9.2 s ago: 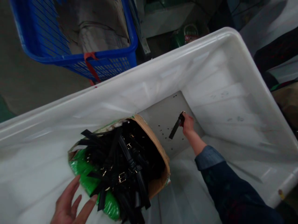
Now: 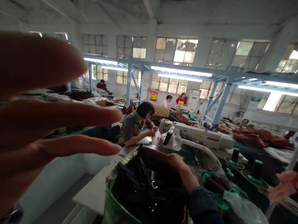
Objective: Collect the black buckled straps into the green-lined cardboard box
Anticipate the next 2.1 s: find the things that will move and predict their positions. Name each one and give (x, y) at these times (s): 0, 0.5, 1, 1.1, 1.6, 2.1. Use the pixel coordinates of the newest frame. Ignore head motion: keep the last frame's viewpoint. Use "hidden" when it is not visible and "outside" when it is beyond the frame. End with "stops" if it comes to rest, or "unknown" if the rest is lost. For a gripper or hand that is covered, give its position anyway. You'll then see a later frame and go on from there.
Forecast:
green-lined cardboard box of straps: hidden (153, 192) (154, 179) (154, 176) (156, 164) (159, 168)
black buckled strap: hidden hidden hidden hidden (147, 154) (144, 148)

